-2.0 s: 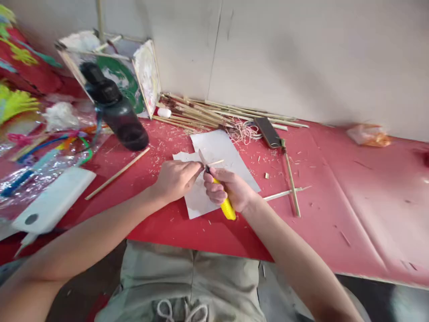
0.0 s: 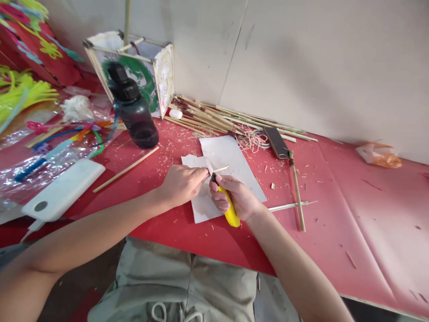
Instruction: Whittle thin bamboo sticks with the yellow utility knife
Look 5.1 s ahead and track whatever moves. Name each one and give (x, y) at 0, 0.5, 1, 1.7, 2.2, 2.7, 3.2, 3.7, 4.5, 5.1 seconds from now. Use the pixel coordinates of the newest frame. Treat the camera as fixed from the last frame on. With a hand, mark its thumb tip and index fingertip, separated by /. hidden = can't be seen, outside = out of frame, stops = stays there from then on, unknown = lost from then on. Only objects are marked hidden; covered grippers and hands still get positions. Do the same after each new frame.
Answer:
yellow utility knife: (223, 196) (239, 185) (221, 244) (266, 219) (230, 249) (247, 285) (223, 287) (230, 251) (217, 256) (240, 235)
short thin bamboo strip: (212, 173) (200, 173) (194, 183) (204, 201) (208, 205) (217, 220) (216, 232) (210, 223) (208, 222) (197, 212)
left hand: (204, 175)/(203, 179) (192, 176)/(194, 177) (186, 191)/(184, 197) (200, 205)/(200, 209) (201, 214)/(206, 214) (209, 234)/(210, 236) (195, 240)/(202, 245) (197, 232)/(201, 235) (190, 223)/(197, 226) (187, 219)/(186, 228)
right hand: (216, 176)/(216, 189) (233, 163)/(234, 172) (201, 201)/(204, 225) (254, 184)/(254, 200) (220, 215)/(219, 240) (233, 246)/(227, 261) (213, 246)/(211, 270) (222, 223)/(221, 245) (209, 225)/(207, 251) (237, 210)/(232, 233)

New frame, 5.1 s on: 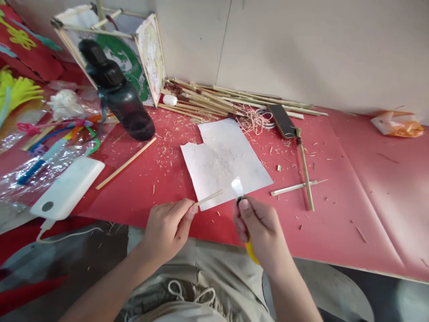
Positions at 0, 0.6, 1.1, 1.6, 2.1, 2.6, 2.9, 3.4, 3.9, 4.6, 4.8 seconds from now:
yellow utility knife: (247, 221) (220, 252) (257, 224) (219, 252) (217, 261) (224, 235) (219, 226) (211, 251) (209, 258) (216, 231) (246, 221)
short thin bamboo strip: (201, 201) (211, 216) (201, 215) (210, 217) (213, 230) (204, 220) (199, 216) (191, 220) (204, 230) (198, 220) (178, 221)
left hand: (191, 210)/(191, 218) (194, 222)/(202, 221) (194, 221)/(192, 234) (198, 223)/(201, 233) (190, 232)/(200, 233) (186, 225)/(198, 219) (184, 221)/(191, 217) (182, 225)/(186, 226) (188, 230)/(193, 227) (190, 223)/(192, 220) (173, 222)/(176, 222)
right hand: (242, 197)/(238, 220) (214, 222)/(214, 247) (251, 200)/(246, 220) (211, 225)/(210, 250) (210, 235)/(207, 263) (221, 215)/(219, 240) (222, 205)/(222, 229) (201, 226)/(201, 252) (207, 233)/(205, 261) (211, 215)/(209, 239) (249, 198)/(243, 218)

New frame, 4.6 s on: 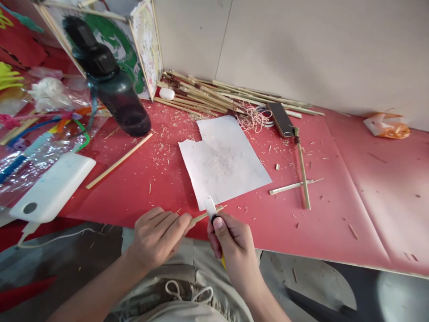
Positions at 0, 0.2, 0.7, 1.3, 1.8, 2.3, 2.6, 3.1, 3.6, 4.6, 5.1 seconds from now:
yellow utility knife: (218, 231) (249, 221) (209, 261) (217, 243) (240, 237) (214, 257) (219, 258) (265, 233) (218, 274) (250, 244) outside
short thin bamboo strip: (198, 219) (177, 220) (189, 223) (190, 223) (178, 224) (192, 221) (195, 232) (163, 243) (193, 222) (173, 200) (203, 216)
left hand: (190, 222)/(192, 219) (173, 222)/(175, 222) (180, 223)/(182, 224) (181, 226)/(185, 227) (163, 233)/(166, 240) (183, 226)/(184, 230) (184, 232)/(187, 230) (161, 234)/(164, 239) (184, 224)/(185, 229) (168, 208)/(175, 208) (202, 222)/(209, 213)
right hand: (213, 214)/(210, 239) (252, 197)/(245, 217) (197, 230)/(199, 258) (210, 218)/(207, 242) (241, 206)/(237, 224) (202, 221)/(203, 245) (211, 228)/(210, 255) (254, 201)/(251, 218) (208, 227)/(209, 253) (239, 204)/(239, 220) (295, 266)/(285, 281)

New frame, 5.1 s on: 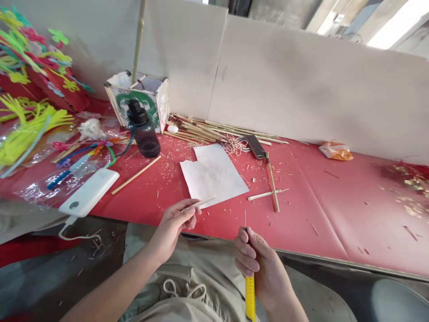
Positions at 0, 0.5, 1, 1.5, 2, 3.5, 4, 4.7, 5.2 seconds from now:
yellow utility knife: (249, 266) (214, 300) (234, 232) (223, 156) (216, 161) (206, 150) (228, 151) (214, 161) (215, 163)
short thin bamboo strip: (196, 205) (190, 231) (199, 188) (200, 152) (202, 156) (193, 152) (199, 154) (200, 157) (203, 159)
left hand: (195, 207)/(200, 204) (187, 232)/(194, 226) (197, 187)/(201, 184) (203, 154)/(200, 158) (204, 158)/(202, 167) (191, 154)/(191, 152) (201, 151)/(203, 158) (202, 157)/(198, 163) (204, 162)/(201, 166)
right hand: (249, 229)/(245, 241) (224, 290)/(201, 278) (237, 232)/(226, 220) (219, 155)/(217, 145) (213, 161)/(212, 162) (199, 150)/(204, 154) (221, 149)/(222, 156) (207, 160)/(214, 168) (210, 162)/(215, 167)

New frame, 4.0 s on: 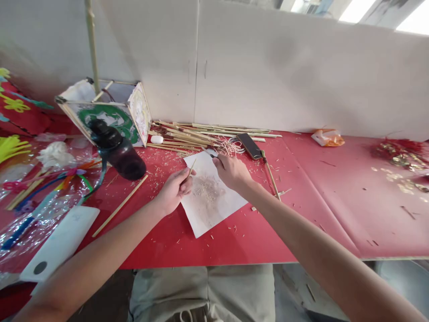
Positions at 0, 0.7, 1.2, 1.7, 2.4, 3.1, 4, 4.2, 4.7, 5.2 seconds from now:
yellow utility knife: (223, 161) (209, 176) (210, 175) (207, 174) (236, 162) (209, 181) (207, 174) (231, 163) (207, 181) (209, 182)
short thin bamboo strip: (190, 172) (192, 174) (196, 176) (192, 173) (206, 189) (194, 177) (192, 171) (197, 178) (190, 173) (195, 176)
left hand: (192, 169)/(195, 176) (195, 176)/(190, 182) (198, 181)/(195, 185) (194, 176)/(189, 181) (206, 193)/(200, 195) (195, 178)/(190, 184) (195, 176)/(189, 183) (198, 182)/(193, 189) (193, 175)/(188, 183) (195, 178)/(192, 184)
right hand: (215, 160)/(217, 166) (200, 176)/(210, 183) (204, 176)/(210, 179) (199, 173)/(207, 177) (228, 159)/(227, 167) (200, 180)/(207, 187) (207, 169)/(212, 175) (226, 159)/(226, 168) (200, 181)/(209, 187) (202, 182)/(211, 188)

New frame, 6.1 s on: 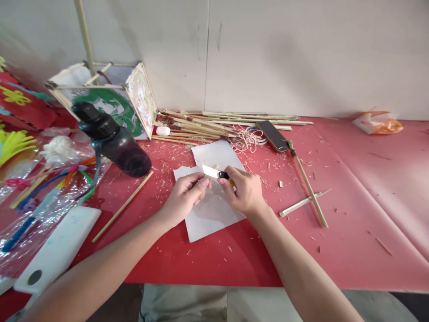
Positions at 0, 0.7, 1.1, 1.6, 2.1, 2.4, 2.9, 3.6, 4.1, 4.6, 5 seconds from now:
yellow utility knife: (227, 177) (201, 153) (213, 167) (209, 165) (222, 180) (223, 191) (232, 152) (224, 176) (218, 179) (237, 150) (223, 173)
short thin bamboo strip: (208, 175) (189, 156) (195, 170) (209, 195) (194, 184) (201, 192) (209, 200) (196, 166) (201, 175) (196, 192) (200, 166)
left hand: (209, 178)/(209, 188) (186, 163)/(185, 164) (196, 170)/(193, 183) (229, 213)/(223, 246) (195, 188)/(192, 213) (200, 198)/(195, 231) (218, 216)/(215, 241) (202, 168)/(202, 180) (206, 179)/(204, 195) (202, 207)/(202, 229) (206, 169)/(205, 184)
right hand: (218, 178)/(227, 183) (195, 153)/(203, 160) (203, 169)/(213, 170) (215, 162)/(215, 166) (209, 177)/(221, 191) (217, 189)/(223, 197) (227, 151)/(230, 158) (219, 173)/(221, 180) (214, 176)/(216, 179) (232, 151)/(233, 153) (217, 169)/(218, 176)

